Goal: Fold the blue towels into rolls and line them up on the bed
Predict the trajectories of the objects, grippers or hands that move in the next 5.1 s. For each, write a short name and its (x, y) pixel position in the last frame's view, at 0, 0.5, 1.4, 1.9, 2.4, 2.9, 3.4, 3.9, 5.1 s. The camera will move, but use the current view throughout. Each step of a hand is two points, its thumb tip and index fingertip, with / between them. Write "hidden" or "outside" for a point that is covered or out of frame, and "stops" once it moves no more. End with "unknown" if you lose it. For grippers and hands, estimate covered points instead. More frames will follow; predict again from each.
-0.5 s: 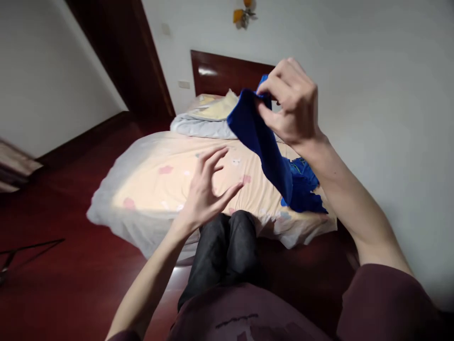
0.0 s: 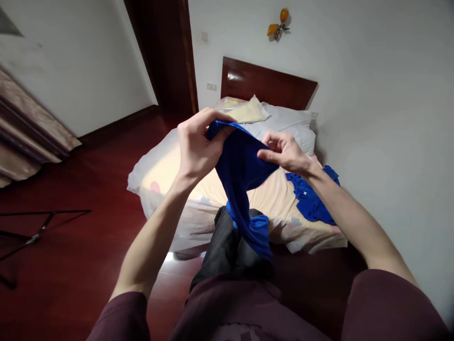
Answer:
blue towel: (240, 175) (218, 186) (210, 191) (215, 179) (225, 162) (229, 179) (234, 150) (234, 176) (230, 184)
left hand: (232, 121)/(231, 123) (179, 141)/(175, 138) (172, 128)/(167, 134) (161, 117)/(149, 125) unknown
right hand: (255, 157)/(266, 152) (236, 165)/(245, 163) (237, 219)/(236, 218) (284, 205)/(286, 206) (320, 182)/(327, 182) (297, 174)/(302, 175) (291, 165)/(292, 164) (276, 200)/(273, 201) (229, 189)/(230, 183)

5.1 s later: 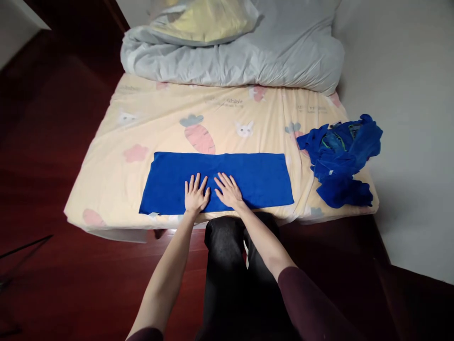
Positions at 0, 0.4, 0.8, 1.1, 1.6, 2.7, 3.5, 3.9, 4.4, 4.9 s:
blue towel: (219, 182) (222, 182) (230, 182) (230, 183) (225, 182) (216, 183) (217, 179) stops
left hand: (209, 189)/(207, 177) (166, 190)/(156, 181) (213, 184)/(206, 173) (225, 172)/(221, 161) (171, 162)/(162, 154) (173, 164)/(167, 153) (169, 200)/(158, 193) (237, 217)/(236, 212) (231, 210)/(234, 211) (225, 210)/(231, 210)
right hand: (218, 189)/(217, 178) (273, 182)/(276, 172) (274, 183)/(277, 172) (274, 183)/(276, 172) (274, 183)/(276, 172) (283, 157)/(285, 153) (282, 195)/(280, 184) (241, 167)/(235, 164) (222, 156)/(226, 154) (222, 146)/(225, 143)

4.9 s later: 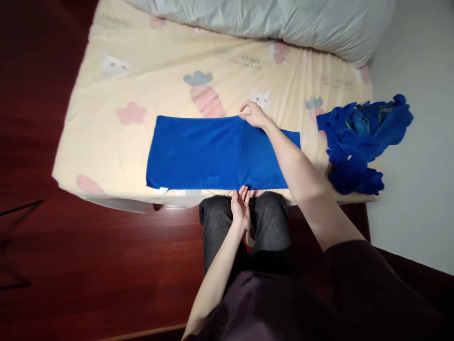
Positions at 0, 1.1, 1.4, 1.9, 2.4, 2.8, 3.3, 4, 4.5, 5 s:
blue towel: (226, 153) hidden hidden (327, 228) (313, 80) (260, 148) (259, 148) (255, 157) (251, 153) (248, 155)

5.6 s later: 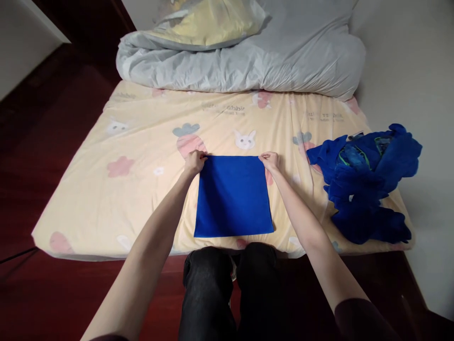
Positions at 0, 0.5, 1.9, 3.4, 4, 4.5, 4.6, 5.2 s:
blue towel: (233, 196) (234, 196) (235, 196) (235, 201) (234, 205) (232, 212) (233, 211) (232, 207)
left hand: (206, 158)/(207, 156) (206, 158)/(208, 157) (222, 219)/(219, 203) (199, 244)/(202, 231) (198, 249)/(200, 234) (196, 248)/(200, 242) (196, 246)/(199, 240) (193, 234)/(195, 230)
right hand: (258, 157)/(260, 157) (257, 159)/(259, 156) (250, 225)/(249, 208) (267, 240)/(264, 226) (267, 239)/(265, 227) (270, 242)/(266, 238) (270, 242)/(265, 238) (271, 230)/(268, 226)

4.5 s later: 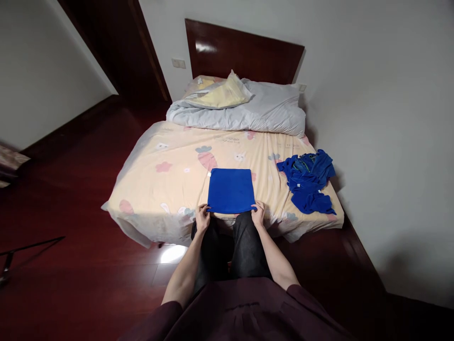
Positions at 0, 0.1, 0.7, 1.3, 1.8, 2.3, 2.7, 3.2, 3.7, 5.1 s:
right hand: (254, 210)/(251, 207) (253, 210)/(250, 207) (254, 202)/(253, 204) (253, 200)/(252, 203) (252, 201)/(251, 200) (249, 209)/(244, 204) (252, 207)/(246, 202) (252, 207)/(249, 204) (252, 204)/(252, 205) (253, 210)/(246, 207)

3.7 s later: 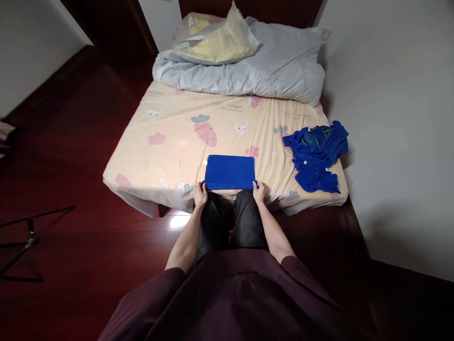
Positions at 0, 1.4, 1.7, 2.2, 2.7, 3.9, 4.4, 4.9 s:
left hand: (204, 184)/(205, 184) (211, 187)/(213, 180) (215, 191)/(219, 183) (207, 189)/(214, 180) (208, 177)/(208, 177) (207, 176)/(207, 177) (206, 178)/(205, 175) (217, 185)/(221, 176)
right hand: (254, 181)/(254, 182) (255, 187)/(247, 184) (256, 191)/(246, 185) (252, 187)/(248, 180) (252, 176)/(252, 178) (251, 177)/(254, 176) (252, 175)/(253, 173) (250, 184)/(244, 178)

